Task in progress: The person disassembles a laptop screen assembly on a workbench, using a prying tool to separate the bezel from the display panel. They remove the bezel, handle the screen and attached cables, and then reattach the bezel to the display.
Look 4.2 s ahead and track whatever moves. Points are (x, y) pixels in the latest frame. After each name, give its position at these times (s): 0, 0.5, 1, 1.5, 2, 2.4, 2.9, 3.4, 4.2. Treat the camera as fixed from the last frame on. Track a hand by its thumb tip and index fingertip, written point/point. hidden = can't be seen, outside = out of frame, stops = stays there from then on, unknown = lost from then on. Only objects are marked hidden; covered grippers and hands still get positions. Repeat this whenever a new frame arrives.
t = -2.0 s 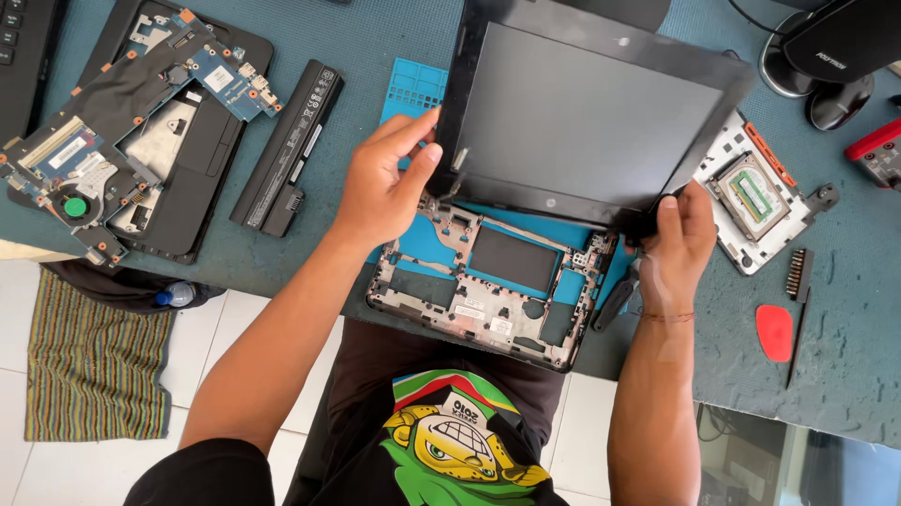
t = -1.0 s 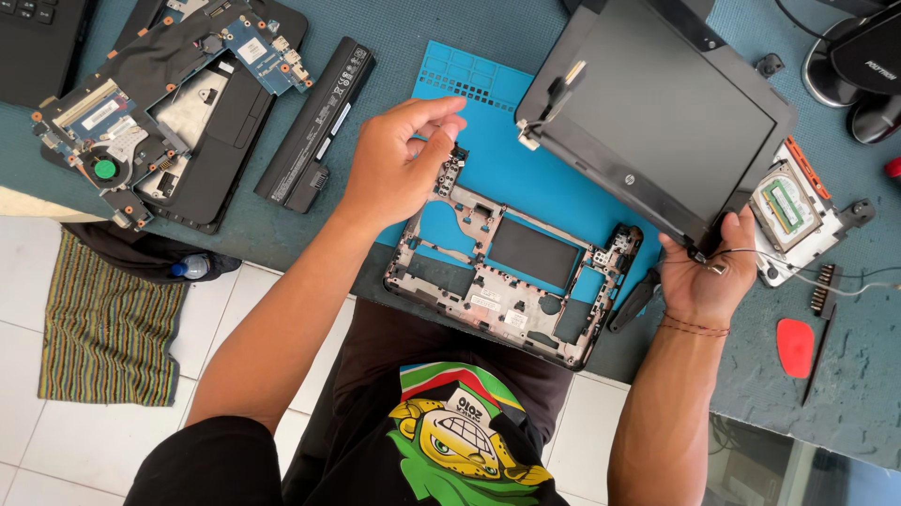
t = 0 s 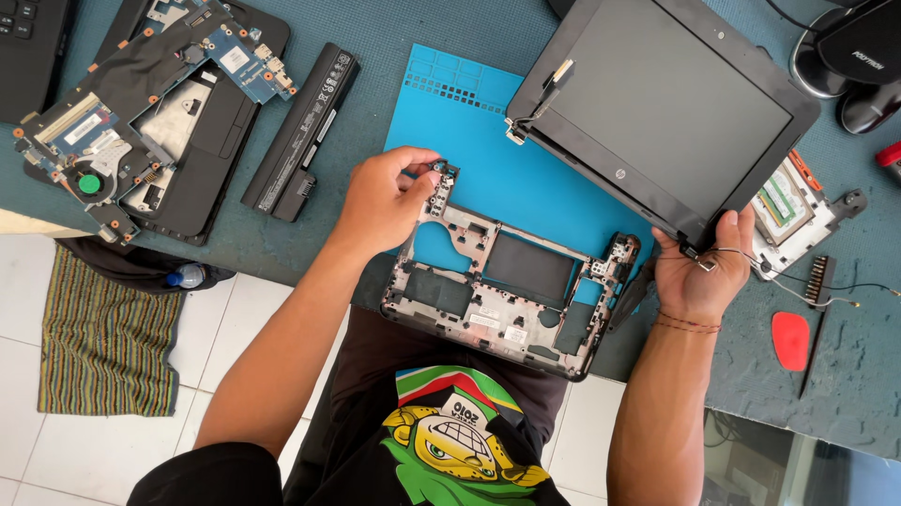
HP laptop screen assembly: (662, 112) (655, 110) (671, 113) (690, 111) (661, 101) (558, 145) (443, 147) (426, 163) (474, 163)
laptop bottom chassis frame: (507, 278) (440, 261) (493, 248) (506, 241) (327, 198) (201, 181) (139, 154) (157, 132) (198, 134)
left hand: (434, 174)/(438, 157) (335, 163)/(342, 143) (403, 149)/(405, 128) (406, 147)/(408, 124) (135, 178)/(122, 158) (24, 284)/(9, 275) (8, 307)/(9, 300) (47, 272)/(44, 266) (163, 245)/(111, 234)
right hand: (725, 218)/(742, 188) (722, 217)/(740, 188) (733, 217)/(737, 192) (747, 221)/(749, 204) (728, 220)/(727, 192) (612, 236)/(659, 222) (538, 188)/(531, 150) (516, 202)/(504, 173) (572, 217)/(569, 200)

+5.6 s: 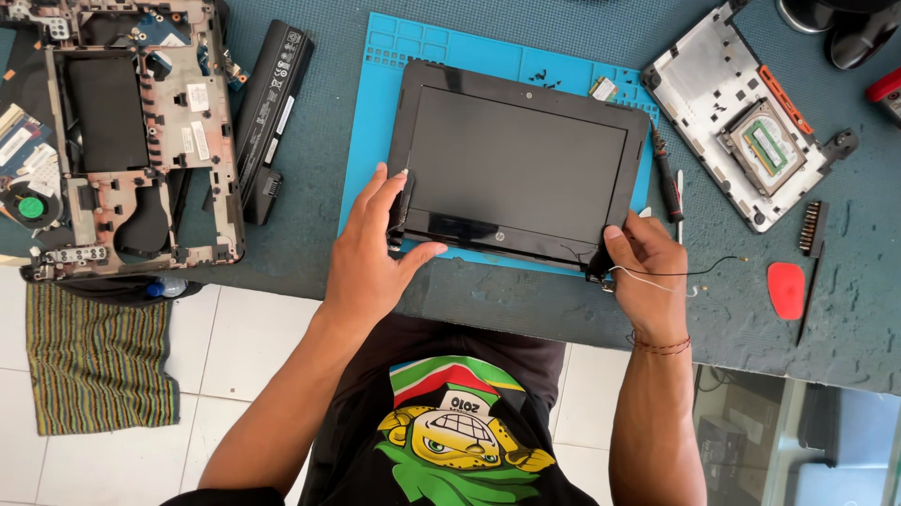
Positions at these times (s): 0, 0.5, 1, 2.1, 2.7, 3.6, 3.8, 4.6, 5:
HP laptop screen assembly: (515, 166) (514, 169) (511, 172) (506, 177) (505, 179) (503, 180) (501, 181) (502, 181) (508, 185)
left hand: (446, 246)/(402, 178) (439, 244)/(403, 187) (389, 235)/(384, 195) (403, 261)/(393, 219) (385, 260)/(386, 233) (382, 262)/(394, 241) (383, 259)/(389, 255) (390, 259)/(392, 253) (394, 258)/(395, 254)
right hand: (621, 230)/(622, 213) (609, 230)/(619, 215) (596, 240)/(613, 225) (595, 243)/(603, 229) (595, 244)/(605, 225) (594, 244)/(608, 223) (595, 244)/(609, 222) (598, 301)/(600, 288) (589, 297)/(592, 292)

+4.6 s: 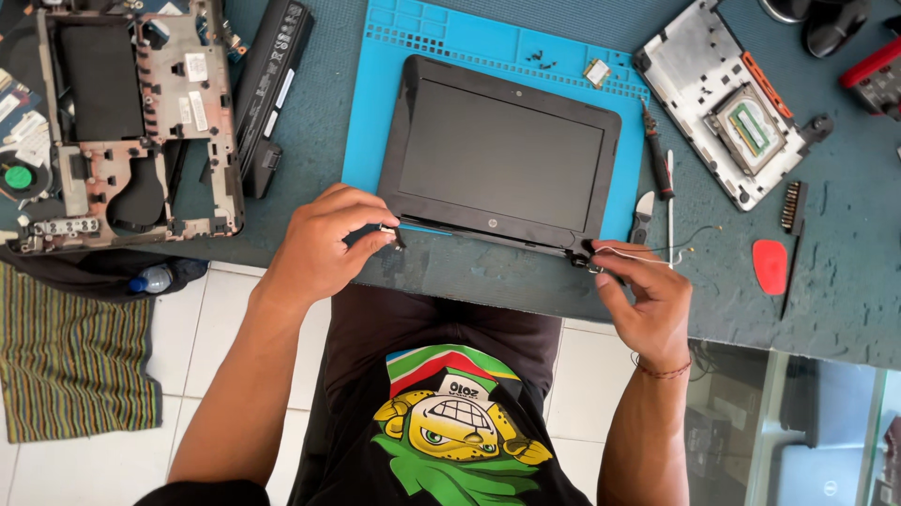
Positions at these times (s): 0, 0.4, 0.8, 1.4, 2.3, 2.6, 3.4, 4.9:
HP laptop screen assembly: (503, 155) (509, 158) (512, 159) (513, 156) (511, 159) (517, 159) (524, 138) (509, 166)
left hand: (393, 232)/(395, 226) (396, 231)/(398, 227) (399, 230)/(400, 226) (405, 233)/(399, 219) (543, 268)/(549, 257) (598, 254)/(604, 256) (641, 209)/(641, 225) (545, 257)/(543, 236)
right hand: (597, 274)/(598, 261) (588, 269)/(591, 264) (591, 267)/(593, 263) (600, 270)/(611, 259) (579, 265)/(602, 256) (594, 267)/(623, 248) (643, 245)/(674, 223) (612, 275)/(614, 270)

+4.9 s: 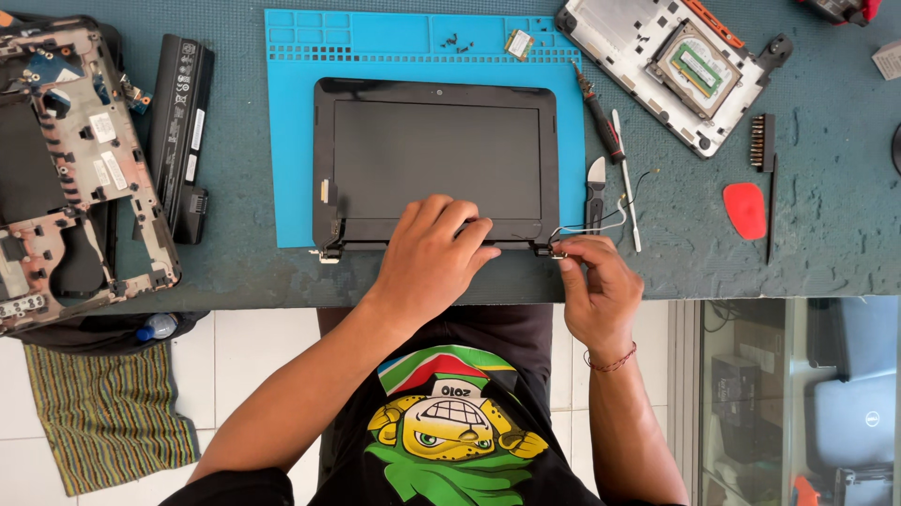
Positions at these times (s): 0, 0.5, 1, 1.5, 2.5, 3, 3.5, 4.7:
left hand: (493, 247)/(485, 226) (495, 252)/(489, 223) (494, 250)/(490, 222) (494, 253)/(491, 224) (520, 118)/(531, 115) (516, 128)/(555, 100) (552, 188)/(552, 118) (455, 95)/(461, 104)
right hand: (562, 254)/(565, 248) (579, 246)/(572, 240) (532, 178)/(563, 175) (542, 163)/(562, 164) (538, 165)/(569, 172) (596, 170)/(608, 169) (566, 198)/(579, 182) (534, 109)/(529, 113)

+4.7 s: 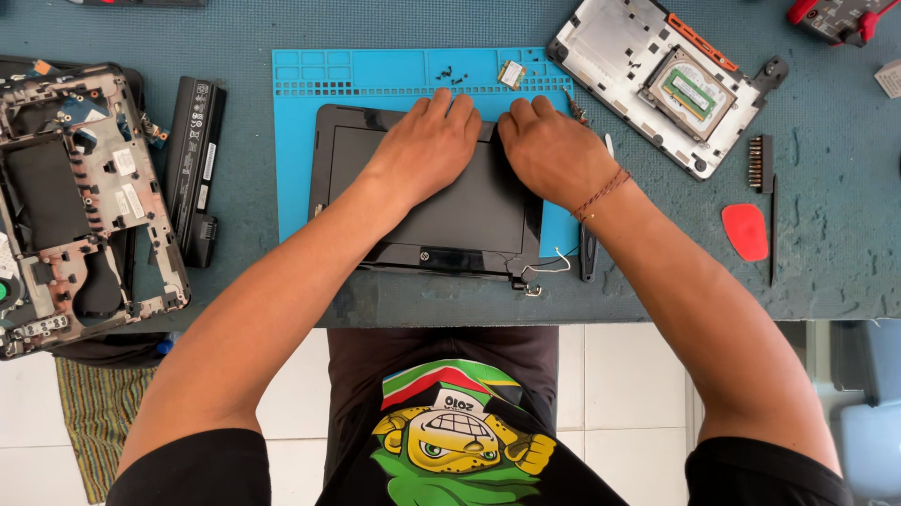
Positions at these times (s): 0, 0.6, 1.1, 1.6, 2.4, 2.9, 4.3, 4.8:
black-handled prying blade: (587, 250) (587, 250) (587, 250) (593, 225) (556, 260) (556, 276) (554, 295) (564, 224)
left hand: (451, 123)/(456, 131) (451, 124)/(456, 127) (454, 133)/(456, 140) (546, 195)/(534, 133) (506, 227)/(521, 188) (521, 298)/(526, 282) (530, 318)/(508, 301) (515, 322)/(521, 293)
right hand: (528, 133)/(523, 137) (524, 131)/(521, 143) (519, 147)/(515, 132) (579, 239)/(604, 220) (551, 268)/(551, 233) (550, 278)/(551, 242) (543, 295)/(537, 252) (528, 216)/(535, 196)

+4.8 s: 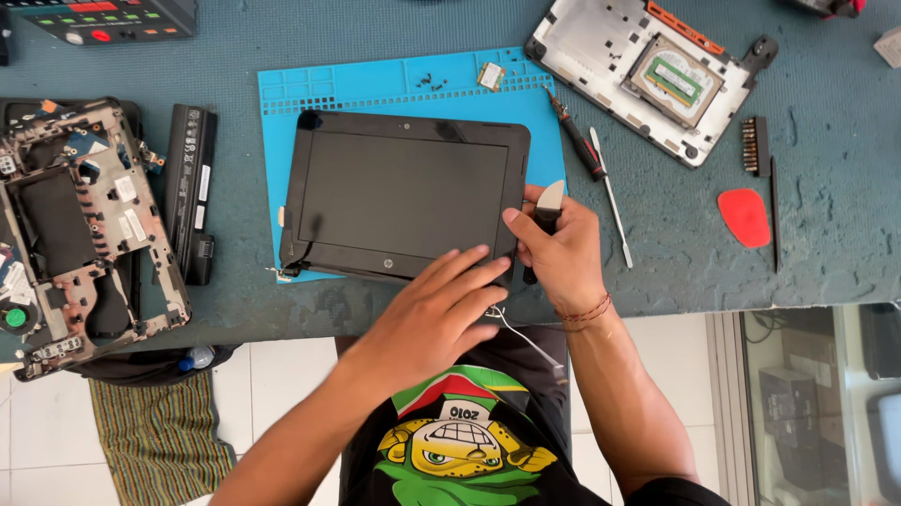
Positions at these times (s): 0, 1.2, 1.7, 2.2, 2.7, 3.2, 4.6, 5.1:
HP laptop screen assembly: (403, 194) (398, 222) (387, 231) (372, 220) (344, 226) (329, 215) (333, 186) (327, 169)
black-handled prying blade: (543, 222) (617, 244) (601, 251) (576, 254) (551, 275) (547, 282) (544, 288) (541, 259)
left hand: (498, 322)/(501, 293) (203, 324)/(221, 279) (165, 347)/(228, 295) (176, 298)/(213, 267) (179, 260)/(169, 229) (232, 226)/(106, 173) (496, 308)/(479, 232) (507, 294)/(493, 224)
right hand: (512, 216)/(518, 195) (577, 204)/(571, 189) (546, 230)/(553, 200) (537, 233)/(531, 194) (505, 277)/(499, 234) (496, 284)/(499, 255) (496, 281)/(504, 254) (532, 258)/(520, 257)

